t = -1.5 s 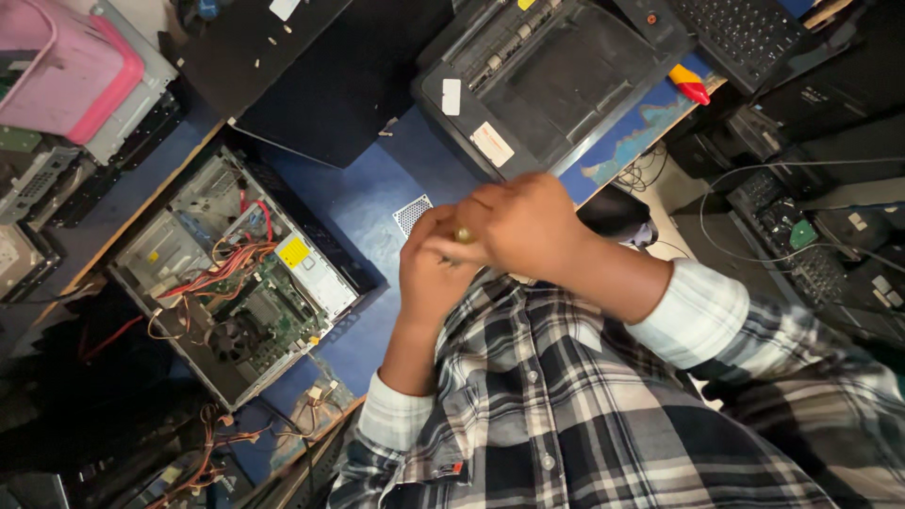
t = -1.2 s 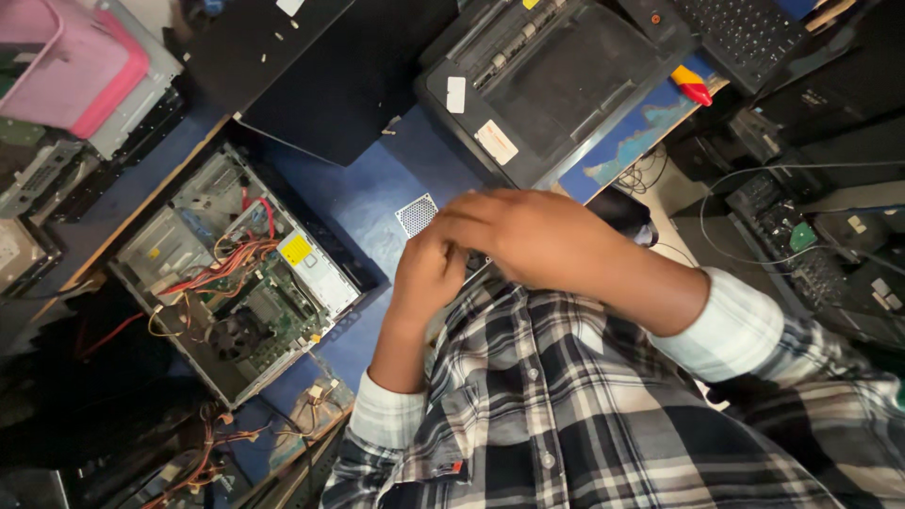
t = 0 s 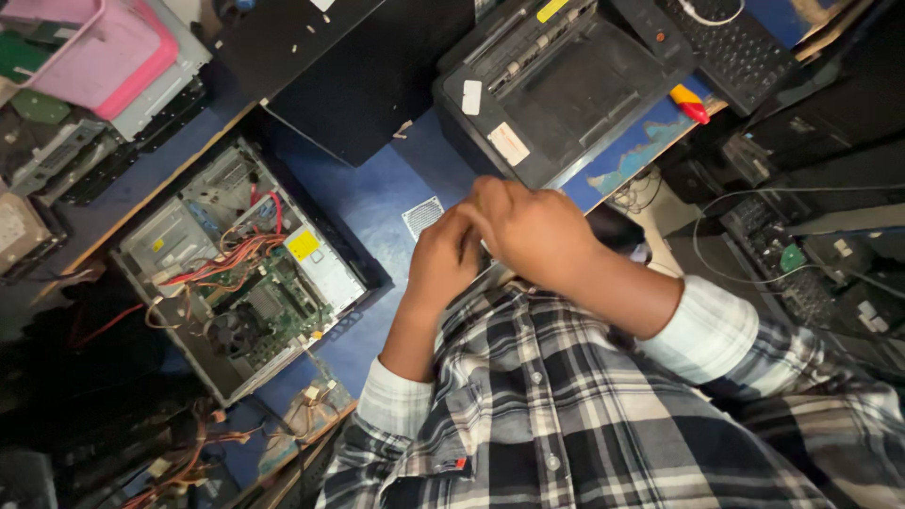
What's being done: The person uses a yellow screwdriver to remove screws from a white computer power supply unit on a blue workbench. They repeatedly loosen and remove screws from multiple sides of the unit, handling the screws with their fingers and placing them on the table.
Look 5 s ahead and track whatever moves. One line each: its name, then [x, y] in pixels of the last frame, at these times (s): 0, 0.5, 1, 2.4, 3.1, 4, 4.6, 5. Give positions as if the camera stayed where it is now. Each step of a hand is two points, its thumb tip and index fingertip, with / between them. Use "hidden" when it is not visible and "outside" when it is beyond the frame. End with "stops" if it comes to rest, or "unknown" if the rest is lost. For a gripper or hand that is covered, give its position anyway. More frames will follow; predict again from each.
yellow screwdriver: [474, 229] [470, 235] hidden [653, 153] [685, 129] [508, 256] [500, 264] [504, 263]
left hand: [474, 236]/[478, 221] [480, 243]/[474, 211] [456, 253]/[465, 221] [410, 146]/[402, 131] outside [386, 295]/[388, 284] [386, 293]/[390, 281] [393, 289]/[396, 278]
right hand: [462, 219]/[481, 203] [478, 242]/[455, 224] [470, 244]/[452, 229] [798, 134]/[802, 128] [762, 229]/[723, 190] [607, 256]/[573, 242] [598, 264]/[564, 252] [595, 267]/[575, 256]

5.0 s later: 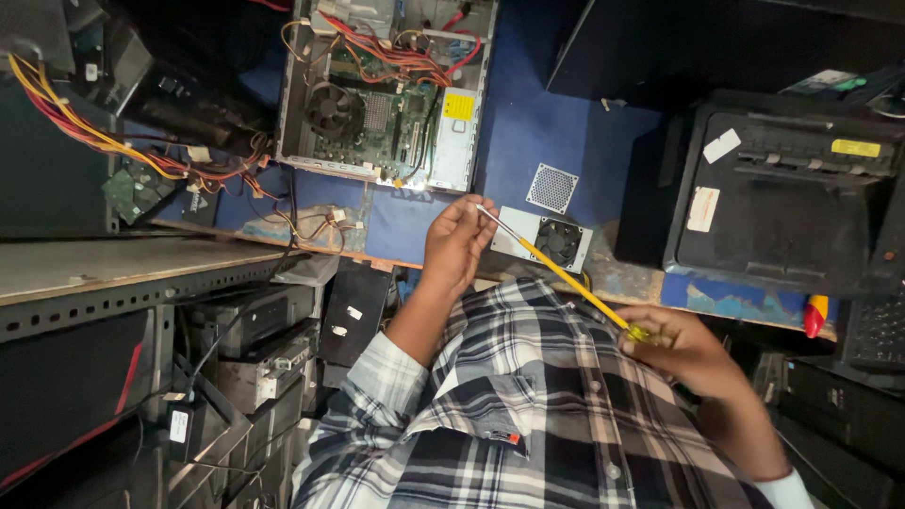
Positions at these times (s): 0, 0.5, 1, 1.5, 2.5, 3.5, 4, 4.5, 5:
yellow screwdriver: [564, 274] [585, 303] [583, 308] [580, 304] hidden [510, 246] [498, 243] [511, 242] hidden
small screw: [477, 205] [513, 248] [517, 256] [521, 256] hidden hidden hidden hidden hidden
left hand: [470, 207]/[479, 201] [501, 239]/[508, 239] [510, 254]/[513, 249] [513, 250]/[515, 250] [522, 268]/[522, 243] [510, 254]/[522, 237] [488, 255]/[498, 222] [499, 263]/[502, 219] [492, 257]/[494, 211]
right hand: [627, 347]/[620, 324] [630, 361]/[639, 345] [627, 357]/[631, 342] [621, 350]/[625, 336] [522, 284]/[517, 263] [510, 269]/[523, 241] [498, 263]/[499, 235] stops

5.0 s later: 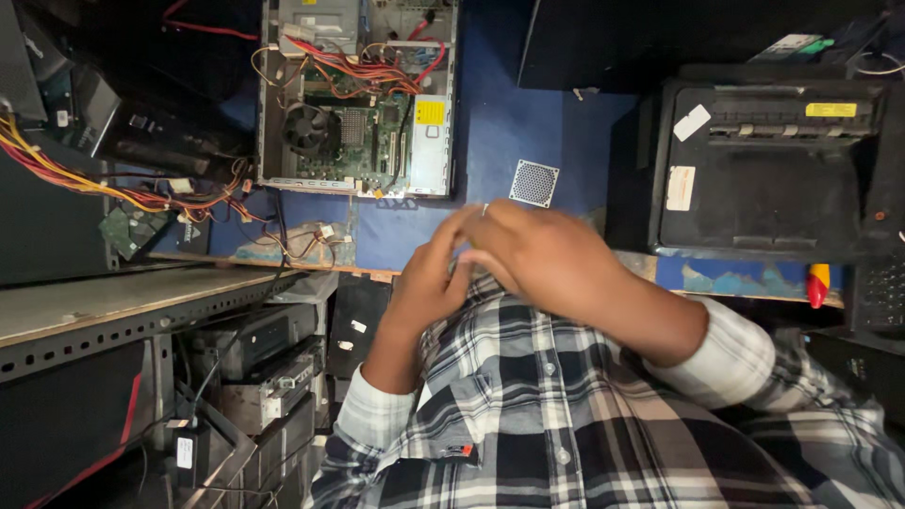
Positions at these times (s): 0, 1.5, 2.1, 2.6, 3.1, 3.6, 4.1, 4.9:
yellow screwdriver: hidden [515, 244] [502, 262] [517, 238] [508, 257] [498, 262] [512, 215] [512, 227]
left hand: [475, 257]/[472, 212] [502, 250]/[503, 201] [508, 240]/[505, 200] [508, 247]/[506, 201] [511, 233]/[510, 194] [503, 231]/[505, 199] [513, 246]/[507, 198] [512, 247]/[506, 199]
right hand: [469, 265]/[477, 240] [479, 223]/[491, 243] [475, 299]/[514, 284] [485, 225]/[494, 248] [476, 292]/[509, 265] [458, 260]/[492, 269] [500, 223]/[499, 231] [477, 257]/[514, 267]

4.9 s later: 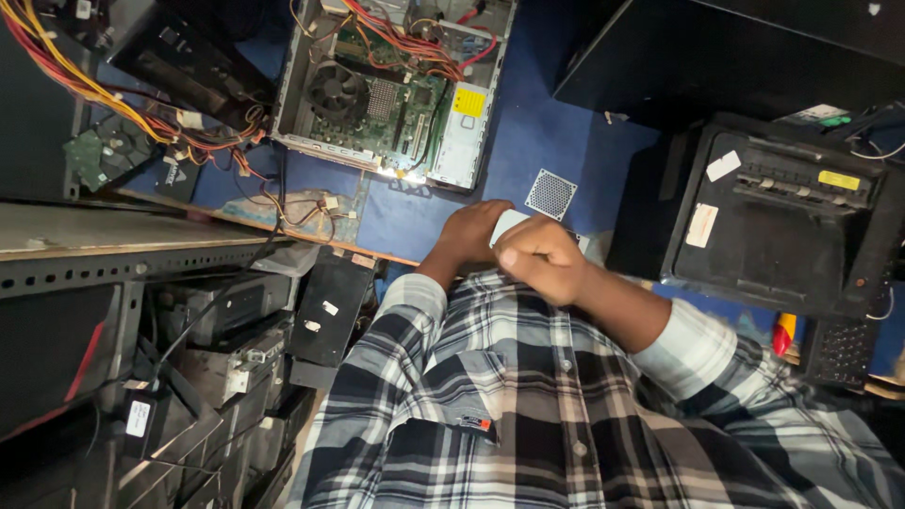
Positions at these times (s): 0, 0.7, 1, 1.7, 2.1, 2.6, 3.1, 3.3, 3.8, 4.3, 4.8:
yellow screwdriver: [543, 233] [543, 244] [539, 261] [544, 264] [569, 270] [655, 326] [676, 331] [676, 314] [652, 272] [629, 268] [618, 270]
square metal fan grille: [550, 194] [550, 194] [550, 194] [550, 194] [550, 194] [550, 194] [555, 197] [570, 190] [550, 243] [551, 247] [544, 246]
left hand: [509, 253]/[512, 205] [510, 254]/[512, 205] [513, 252]/[511, 207] [511, 253]/[512, 208] [500, 258]/[509, 208] [518, 209]/[524, 192] [526, 215]/[532, 166] [537, 194]/[538, 171] [509, 226]/[512, 215] [510, 248]/[526, 219] [502, 275]/[524, 223]
right hand: [505, 256]/[535, 273] [525, 247]/[530, 239] [522, 281]/[520, 282] [517, 250]/[529, 278] [582, 275]/[586, 271] [753, 392]/[720, 376] [757, 432]/[726, 402] [749, 419]/[720, 387] [734, 360]/[707, 337] [717, 346]/[693, 323] [707, 342]/[683, 320]

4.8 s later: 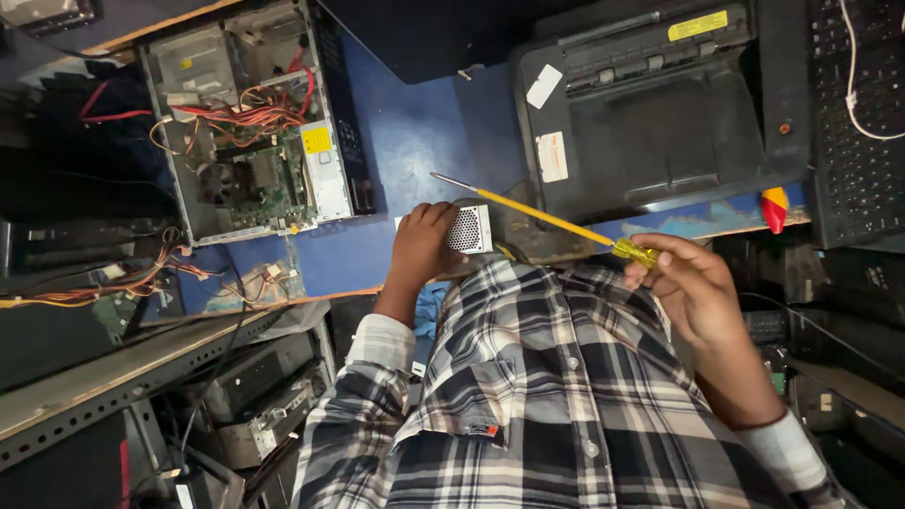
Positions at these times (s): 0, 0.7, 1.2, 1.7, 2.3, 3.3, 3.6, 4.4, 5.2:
yellow screwdriver: [549, 218] [544, 212] [568, 200] [631, 189] [591, 188] [512, 226] [527, 241] [536, 275] [518, 263]
small screw: hidden hidden hidden hidden [461, 52] [383, 169] [417, 182] [497, 208] [498, 208]
left hand: [462, 261]/[457, 206] [466, 262]/[458, 207] [458, 201]/[447, 164] outside [443, 55]/[452, 57] [381, 173]/[397, 170] [407, 186]/[422, 182] [497, 213]/[501, 205] [503, 214]/[506, 207]
right hand: [666, 256]/[639, 240] [659, 250]/[632, 233] [678, 278]/[652, 250] [657, 316]/[644, 282] [629, 301]/[626, 271] [586, 306]/[579, 287] [601, 316]/[594, 303] [575, 335]/[593, 311] [558, 315]/[574, 294]

